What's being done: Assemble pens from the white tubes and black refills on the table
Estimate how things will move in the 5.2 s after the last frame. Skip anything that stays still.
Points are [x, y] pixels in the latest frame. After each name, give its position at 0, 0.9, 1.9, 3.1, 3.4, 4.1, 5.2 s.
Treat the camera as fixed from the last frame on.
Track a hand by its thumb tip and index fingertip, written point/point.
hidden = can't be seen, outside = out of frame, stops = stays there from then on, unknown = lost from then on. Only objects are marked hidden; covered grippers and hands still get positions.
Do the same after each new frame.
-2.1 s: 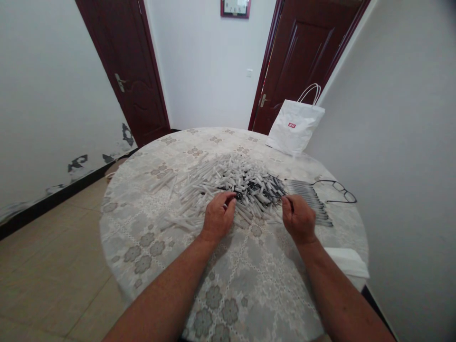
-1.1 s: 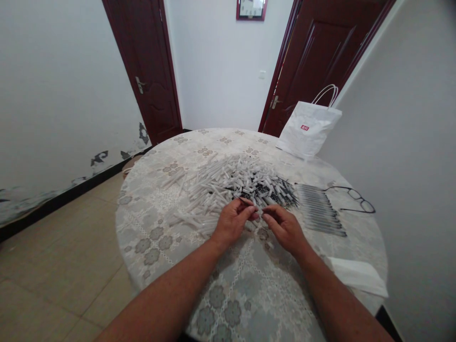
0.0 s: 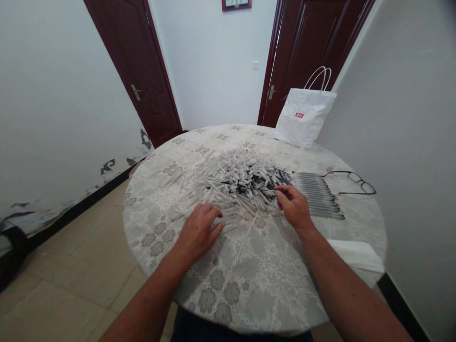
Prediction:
black pen refill: [269, 190] [266, 189] [258, 189] hidden hidden hidden hidden
white pen tube: hidden [229, 196] [228, 186] [225, 186] [219, 186] [215, 182] [213, 185]
left hand: [222, 226]/[223, 221] [233, 195]/[232, 194] [229, 186]/[226, 187] [227, 185]/[226, 189] [220, 181]/[219, 186] [214, 179]/[214, 183] [213, 180]/[214, 184]
right hand: [276, 192]/[275, 191] [281, 189]/[278, 188] [278, 190]/[277, 190] [266, 198]/[266, 197] [259, 202]/[256, 196] [255, 203]/[250, 199] [243, 208]/[242, 208]

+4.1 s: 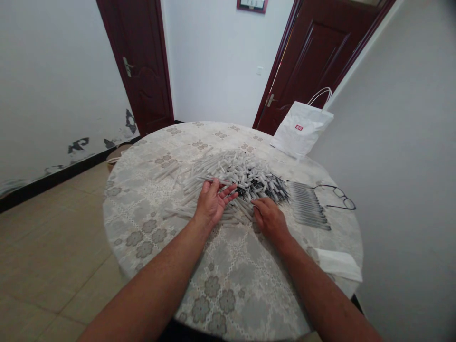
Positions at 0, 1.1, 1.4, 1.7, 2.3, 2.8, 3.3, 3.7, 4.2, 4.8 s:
white pen tube: [219, 182] [217, 184] [218, 185] [218, 186] [230, 189] [235, 191] [235, 193] stops
left hand: [220, 178]/[218, 183] [219, 179]/[217, 184] [219, 179]/[218, 184] [219, 180]/[219, 184] [230, 186]/[227, 189] [238, 190]/[233, 191] [239, 191]/[234, 191] [241, 192]/[235, 192] [242, 195]/[237, 194] [243, 194]/[238, 195]
right hand: [256, 208]/[250, 203] [241, 211]/[240, 211] [240, 211]/[235, 209] [237, 210]/[235, 208] [251, 202]/[250, 203] [251, 200]/[251, 198] [251, 201]/[251, 199] [252, 201]/[250, 200] stops

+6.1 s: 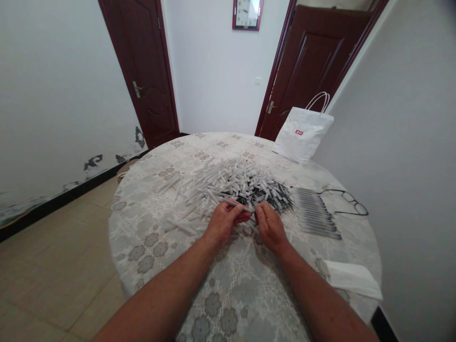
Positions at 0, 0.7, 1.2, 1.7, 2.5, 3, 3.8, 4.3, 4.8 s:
white pen tube: [240, 205] [241, 206] [241, 205] [241, 205] [276, 195] [279, 197] [276, 199] [268, 200] [262, 202]
left hand: [243, 205]/[240, 206] [243, 205]/[240, 207] [243, 204]/[239, 205] [241, 202]/[239, 203] [250, 226]/[253, 227] [245, 226]/[246, 228] [244, 226]/[244, 228] [240, 202]/[240, 200] [237, 200]/[239, 196]
right hand: [258, 210]/[256, 217] [258, 211]/[257, 220] [257, 211]/[257, 222] [253, 213]/[250, 213] [296, 198]/[291, 196] [301, 200]/[295, 196] [295, 200]/[291, 198] [288, 201]/[284, 200] [282, 203]/[278, 201]

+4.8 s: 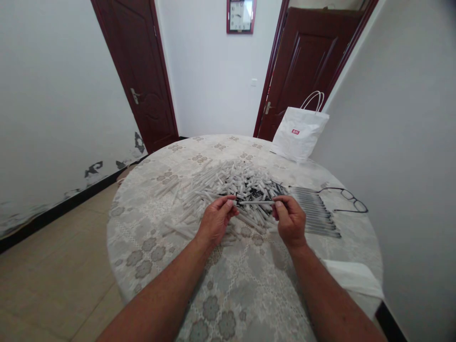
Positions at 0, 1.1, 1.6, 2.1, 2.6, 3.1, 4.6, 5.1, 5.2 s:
white pen tube: [258, 202] [234, 207] [232, 211] [246, 209] [317, 229] [315, 234] [324, 238] stops
translucent pen cap: [232, 201] [222, 198] [222, 201] hidden hidden hidden hidden hidden hidden
white pen tube: hidden hidden hidden hidden hidden hidden [243, 210] [233, 204] [233, 205]
left hand: [233, 201]/[235, 198] [219, 194]/[222, 195] [221, 196]/[225, 197] [239, 205]/[238, 200] [239, 205]/[238, 206] [238, 205]/[237, 207] [248, 214]/[248, 215] [240, 208]/[238, 209] [241, 208]/[238, 210]
right hand: [278, 203]/[274, 201] [248, 219]/[244, 214] [246, 218]/[244, 222] [248, 216]/[245, 213] [327, 233]/[323, 234] [321, 236]/[319, 236] [256, 226]/[257, 228] [281, 214]/[279, 213] [279, 216]/[277, 217]

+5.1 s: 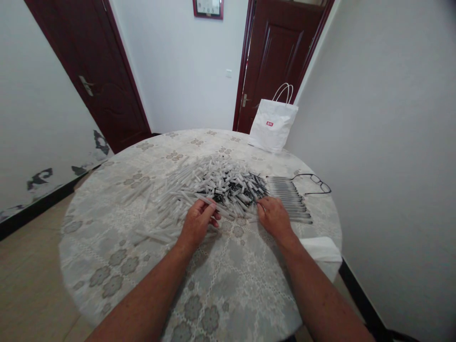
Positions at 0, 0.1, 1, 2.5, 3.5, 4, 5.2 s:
white pen tube: [209, 202] [210, 203] [221, 214] [195, 197] [218, 211] [223, 214] [185, 197]
black pen refill: hidden [254, 203] [241, 223] [248, 214] [234, 220] hidden hidden
left hand: [217, 205]/[215, 206] [218, 205]/[216, 207] [227, 219]/[233, 216] [198, 196]/[198, 199] [219, 205]/[219, 209] [224, 209]/[224, 211] [184, 194]/[186, 198]
right hand: [259, 205]/[257, 205] [257, 207]/[256, 208] [252, 214]/[246, 212] [251, 212]/[253, 223] [237, 224]/[236, 226] [235, 225]/[239, 230] [230, 211]/[226, 204]

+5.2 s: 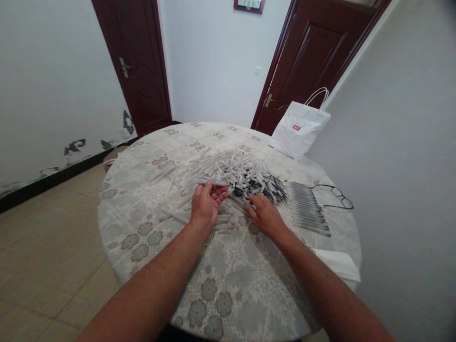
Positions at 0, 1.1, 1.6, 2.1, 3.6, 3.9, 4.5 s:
white pen tube: [212, 184] [214, 188] [226, 190] [229, 190] [233, 193] stops
left hand: [212, 181]/[212, 185] [214, 182]/[214, 187] [230, 188]/[228, 192] [232, 188]/[229, 192] [236, 190]/[233, 193] stops
right hand: [249, 206]/[245, 199] [245, 209]/[245, 209] [256, 200]/[250, 199] [253, 201]/[245, 195] [250, 203]/[243, 195] [253, 203]/[249, 209] [251, 205]/[251, 202]

